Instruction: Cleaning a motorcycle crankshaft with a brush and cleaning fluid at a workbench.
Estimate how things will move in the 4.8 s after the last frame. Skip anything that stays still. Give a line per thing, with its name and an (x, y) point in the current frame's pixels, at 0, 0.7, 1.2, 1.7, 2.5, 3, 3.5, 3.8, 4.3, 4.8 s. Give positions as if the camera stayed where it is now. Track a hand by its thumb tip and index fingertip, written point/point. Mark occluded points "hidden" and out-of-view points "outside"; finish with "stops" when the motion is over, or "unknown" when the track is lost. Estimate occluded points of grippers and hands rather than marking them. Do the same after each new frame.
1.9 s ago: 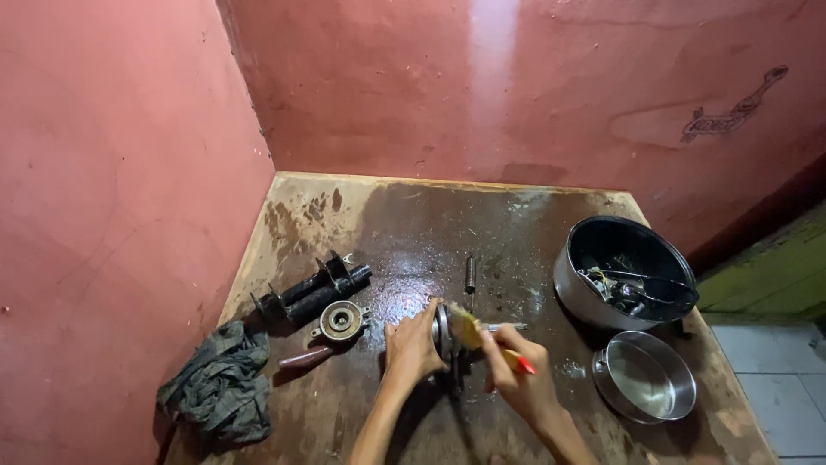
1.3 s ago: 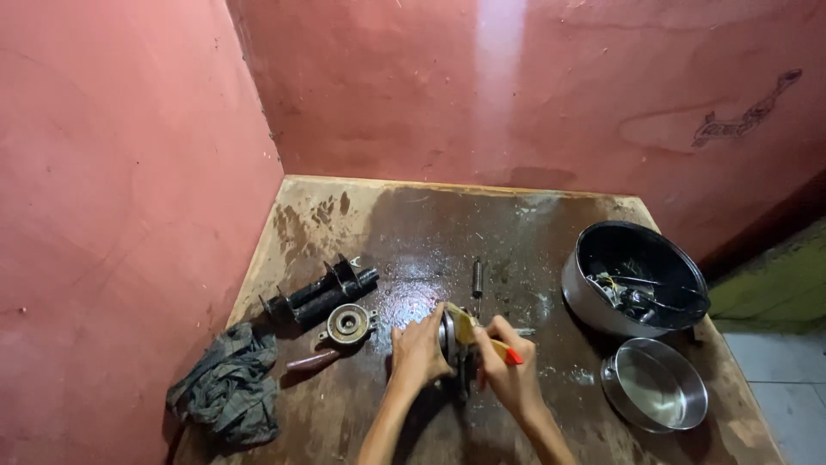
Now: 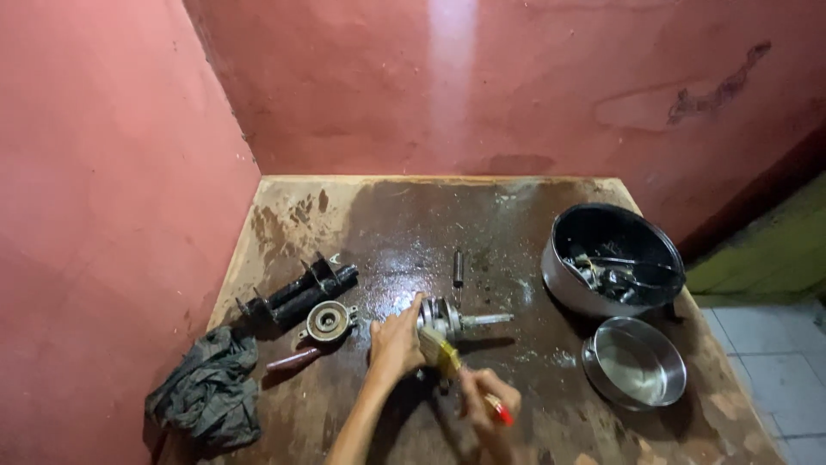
yellow paintbrush with red handle tip: (458, 367) (488, 343) (451, 370) (463, 347) (471, 351) (453, 370) (493, 356) (458, 361) (460, 345) (455, 357)
left hand: (432, 361)/(417, 291) (427, 367)/(416, 290) (422, 362)/(415, 291) (433, 365)/(416, 290) (428, 363)/(416, 291) (420, 349)/(414, 290) (430, 366)/(413, 290) (430, 360)/(413, 289) (433, 364)/(413, 291) (437, 364)/(414, 291)
right hand: (464, 375)/(461, 381) (479, 361)/(474, 368) (460, 371)/(463, 382) (459, 363)/(457, 371) (470, 356)/(466, 365) (462, 376)/(463, 384) (496, 365)/(493, 373) (464, 361)/(464, 368) (459, 356)/(456, 361) (466, 360)/(464, 371)

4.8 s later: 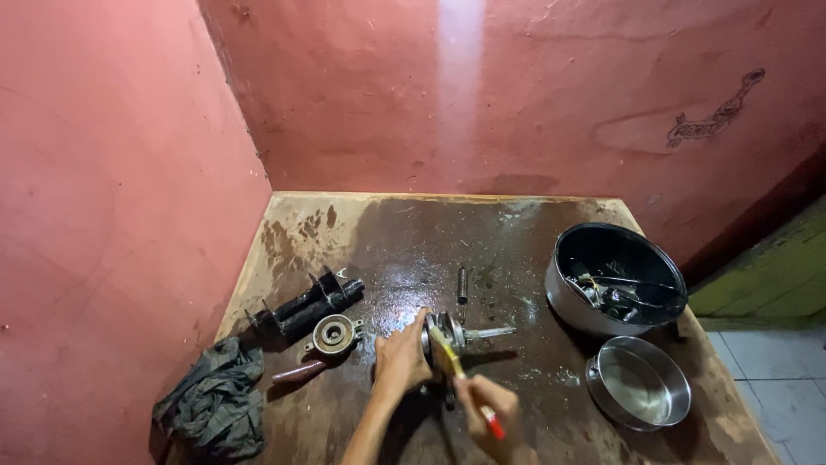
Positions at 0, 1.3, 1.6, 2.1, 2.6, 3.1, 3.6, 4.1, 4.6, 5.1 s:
yellow paintbrush with red handle tip: (460, 372) (478, 336) (479, 333) (488, 339) (486, 350) (471, 348) (456, 355) (473, 338) (461, 363) (466, 364)
steel motorcycle crankshaft: (440, 338) (443, 316) (442, 315) (446, 333) (442, 341) (443, 339) stops
left hand: (441, 379)/(419, 306) (437, 352)/(427, 288) (442, 332)/(429, 291) (445, 338)/(435, 313) (442, 349)/(434, 300) (438, 376)/(428, 304) (429, 363)/(427, 299) (435, 372)/(426, 300) stops
right hand: (470, 374)/(468, 385) (477, 343)/(474, 349) (482, 340)/(479, 348) (491, 342)/(487, 351) (491, 353)/(487, 361) (475, 354)/(473, 351) (465, 356)/(464, 364) (467, 348)/(468, 352) (461, 362)/(462, 367) (473, 363)/(472, 371)

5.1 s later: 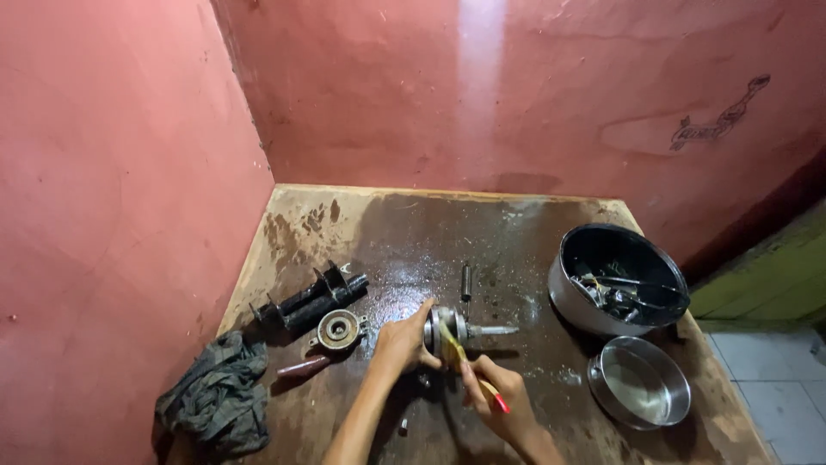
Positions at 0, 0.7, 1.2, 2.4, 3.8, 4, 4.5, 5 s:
yellow paintbrush with red handle tip: (467, 363) (476, 340) (471, 359) (465, 362) (475, 354) (455, 374) (458, 369) (466, 360)
right hand: (474, 363)/(472, 370) (474, 353)/(472, 345) (471, 363)/(468, 351) (463, 370)/(461, 355) (466, 360)/(471, 344) (454, 378)/(454, 360) (465, 369)/(464, 362) (464, 364)/(465, 365)

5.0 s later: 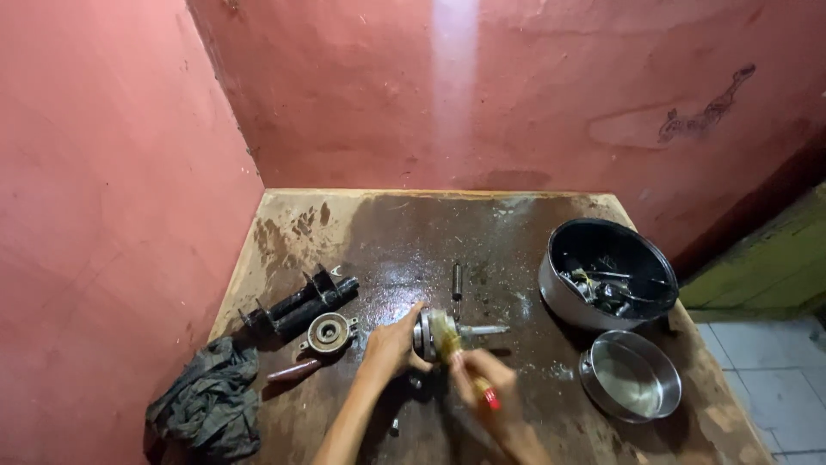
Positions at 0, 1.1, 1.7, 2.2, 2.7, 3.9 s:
left hand: (428, 372)/(419, 299) (423, 372)/(421, 300) (422, 366)/(420, 300) (437, 345)/(421, 299) (425, 313)/(428, 296) (422, 295)/(429, 293)

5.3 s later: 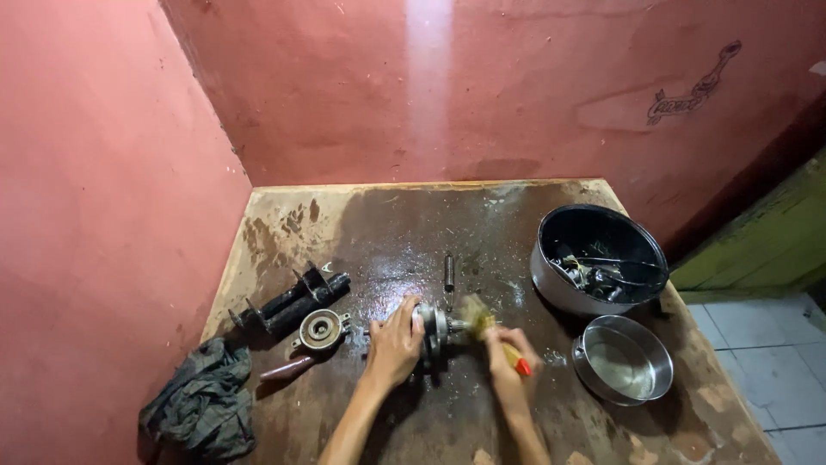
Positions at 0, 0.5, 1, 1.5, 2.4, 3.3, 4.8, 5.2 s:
yellow paintbrush with red handle tip: (494, 333) (469, 354) (499, 343) (475, 359) (484, 352) (474, 358) (491, 350) (470, 365)
steel motorcycle crankshaft: (427, 328) (423, 333) (418, 340) (420, 345) stops
left hand: (417, 320)/(412, 296) (428, 344)/(410, 301) (425, 369)/(413, 308) (425, 383)/(408, 312) (432, 378)/(402, 323) stops
right hand: (485, 335)/(483, 333) (478, 353)/(474, 354) (488, 346)/(485, 346) (477, 362)/(476, 361) (482, 354)/(478, 355) (481, 355)/(482, 360) (484, 353)/(484, 359) (478, 361)/(476, 363)

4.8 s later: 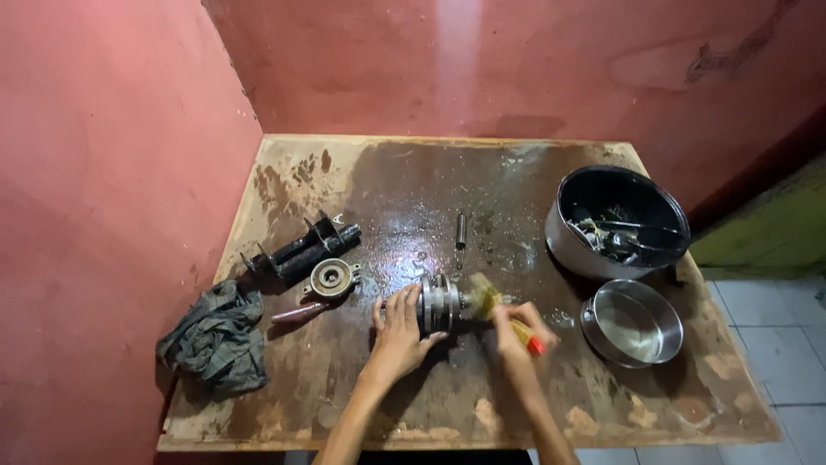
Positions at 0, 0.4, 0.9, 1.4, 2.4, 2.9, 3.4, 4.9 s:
yellow paintbrush with red handle tip: (503, 313) (481, 325) (512, 307) (475, 319) (482, 322) (523, 301) (490, 318) (490, 310)

